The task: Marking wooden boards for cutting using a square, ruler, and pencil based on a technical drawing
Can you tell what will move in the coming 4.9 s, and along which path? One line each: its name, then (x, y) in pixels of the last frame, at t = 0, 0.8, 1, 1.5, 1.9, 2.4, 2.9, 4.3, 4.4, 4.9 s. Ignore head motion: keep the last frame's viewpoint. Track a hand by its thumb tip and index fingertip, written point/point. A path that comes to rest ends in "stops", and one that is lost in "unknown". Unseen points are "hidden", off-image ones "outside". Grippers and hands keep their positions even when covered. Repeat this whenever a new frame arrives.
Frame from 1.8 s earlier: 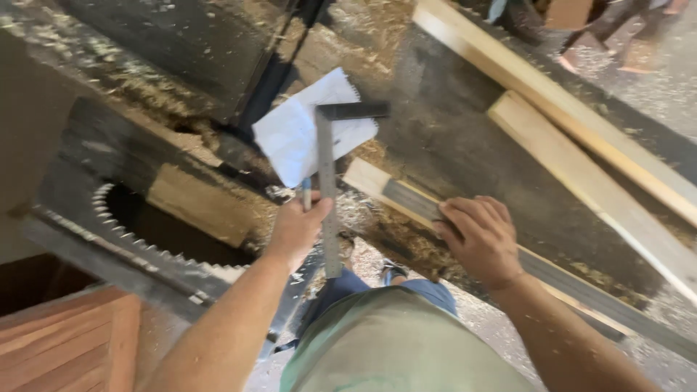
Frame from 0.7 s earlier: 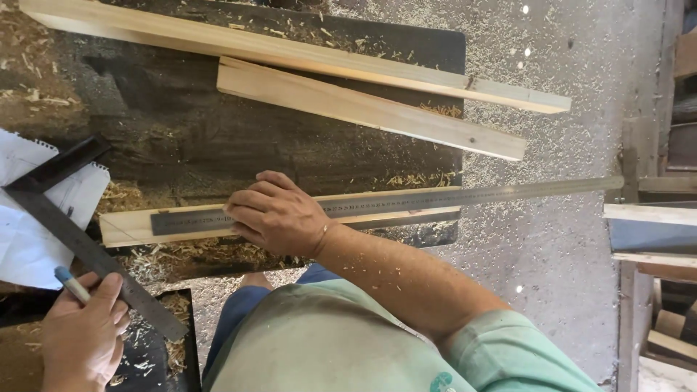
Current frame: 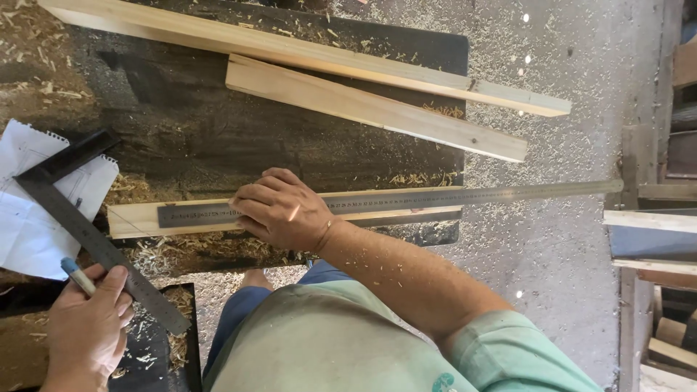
metal try square with black handle: (72, 221) (94, 223) (100, 226) (96, 225) (90, 225) (90, 223) (90, 222) (81, 215) stops
long steel ruler: (394, 201) (376, 207) (353, 213) (327, 218) (331, 216) (324, 205) (325, 199) (310, 211) stops
blue and white pen: (78, 277) (92, 271) (95, 271) (91, 274) (86, 274) (87, 271) (91, 272) (60, 239) (71, 237) (74, 235)
left hand: (121, 271)/(116, 271) (127, 265)/(123, 263) (126, 267)/(121, 263) (117, 268)/(115, 263) (115, 271)/(112, 265) (121, 267)/(116, 262) (123, 268)/(118, 262) (85, 218)/(108, 225) (95, 216)/(113, 222) (95, 212)/(112, 221)
right hand: (235, 221)/(233, 204) (227, 230)/(228, 209) (224, 229)/(220, 211) (219, 224)/(209, 208) (219, 224)/(211, 209) (213, 220)/(209, 207) (210, 215)/(205, 203) (211, 220)/(203, 204) (211, 221)/(202, 204) (209, 220)/(197, 202)

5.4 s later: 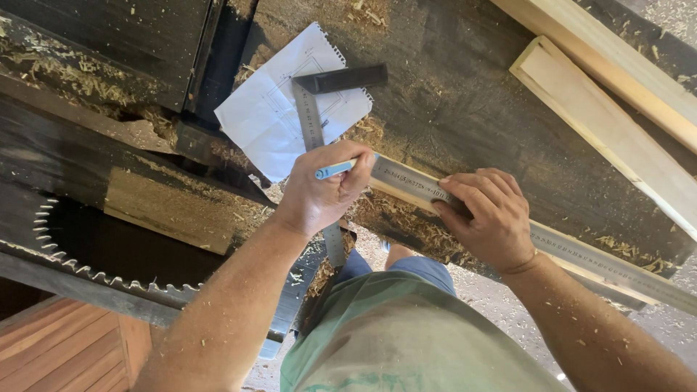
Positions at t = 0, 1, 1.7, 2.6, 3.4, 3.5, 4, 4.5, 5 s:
long steel ruler: (577, 254) (577, 254) (661, 280) (664, 290) (654, 287) (656, 287) (664, 290) stops
blue and white pen: (338, 169) (331, 158) (421, 217) (446, 237) (434, 234) (433, 234) (433, 235) (435, 235) (446, 241)
left hand: (367, 155)/(370, 172) (358, 153)/(368, 153) (418, 229)/(443, 201) (446, 237)/(469, 216) (435, 235)/(455, 214) (433, 235)/(454, 214) (432, 237)/(455, 215) (434, 237)/(457, 216) (447, 237)/(467, 222)
right hand: (434, 200)/(441, 182) (435, 201)/(440, 182) (444, 205)/(452, 189) (652, 301)/(683, 289) (687, 314)/outside (688, 313)/outside outside (630, 326)/(652, 307) (621, 311)/(644, 292)

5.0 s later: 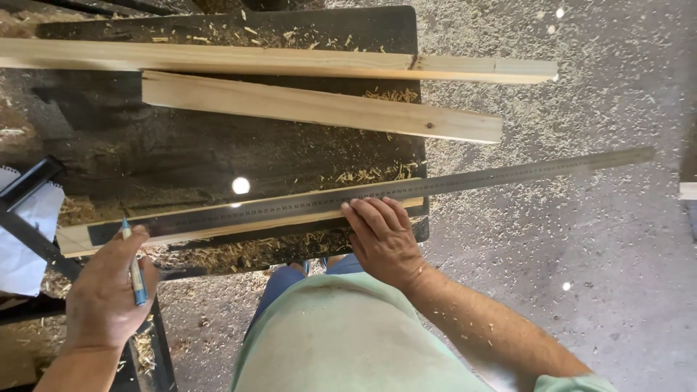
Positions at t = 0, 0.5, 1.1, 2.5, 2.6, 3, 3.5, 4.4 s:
long steel ruler: (376, 193) (331, 201) (342, 188) (413, 176) stops
blue and white pen: (134, 264) (122, 265) (272, 220) (383, 171) stops
left hand: (146, 259)/(142, 239) (136, 262)/(126, 234) (305, 213)/(309, 199) (405, 163)/(408, 162) stops
right hand: (351, 231)/(343, 207) (346, 226)/(335, 207) (348, 225)/(337, 207) (360, 223)/(357, 211) stops

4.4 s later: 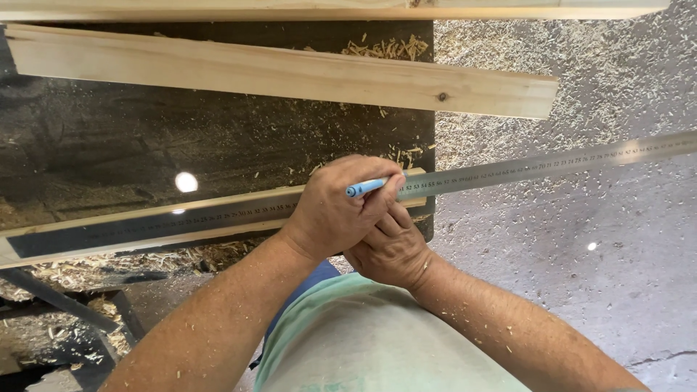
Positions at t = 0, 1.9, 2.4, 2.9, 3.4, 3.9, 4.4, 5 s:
metal try square with black handle: (46, 294) (46, 294) (46, 294) (46, 294) (46, 294) (46, 294) outside outside
long steel ruler: (414, 186) (230, 252) (109, 250) outside outside outside stops
blue and white pen: (368, 187) (201, 289) (28, 308) outside outside outside (28, 303) outside
left hand: (400, 176)/(407, 171) (207, 299)/(207, 280) (32, 308)/(21, 310) outside outside outside (44, 304)/(3, 299) outside

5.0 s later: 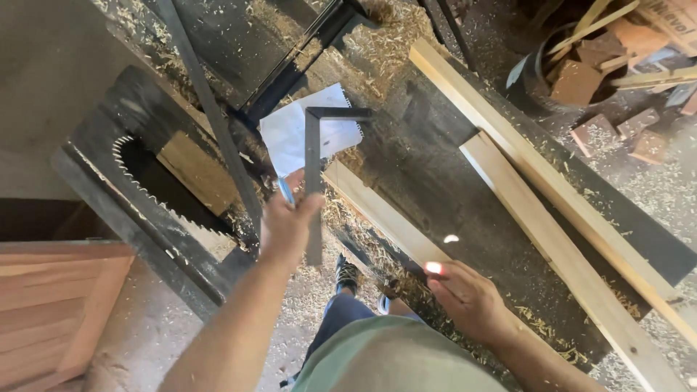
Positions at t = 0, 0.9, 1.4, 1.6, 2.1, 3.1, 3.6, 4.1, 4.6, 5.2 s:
metal try square with black handle: (313, 163) (354, 218) (358, 217) (357, 219) (360, 220) (354, 211) (352, 209) stops
blue and white pen: (286, 193) (344, 243) (350, 219) (341, 204) stops
left hand: (321, 196)/(304, 171) (349, 238)/(361, 246) (357, 228)/(358, 240) (350, 210)/(354, 225) (355, 214)/(353, 225) (356, 208)/(344, 220) (356, 210)/(342, 218) (354, 210)/(339, 219) stops
right hand: (434, 283)/(430, 271) (356, 191)/(363, 168) (353, 194)/(361, 165) (356, 191)/(360, 163) (354, 191)/(361, 164) (348, 183)/(360, 157) (348, 183)/(361, 159) stops

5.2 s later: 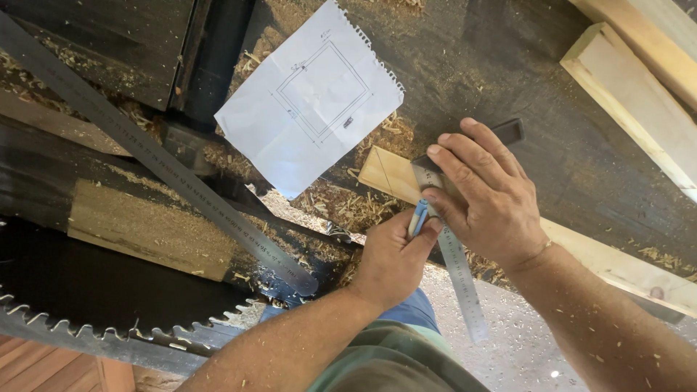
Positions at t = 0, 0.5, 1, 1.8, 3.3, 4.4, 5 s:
blue and white pen: (418, 218) (418, 218) (417, 218) (417, 217) (417, 217) (361, 245) (361, 211)
left hand: (436, 223)/(419, 248) (437, 223)/(422, 246) (437, 223)/(421, 248) (437, 224)/(417, 247) (436, 224)/(423, 249) (401, 243)/(405, 243) (393, 206)/(394, 183)

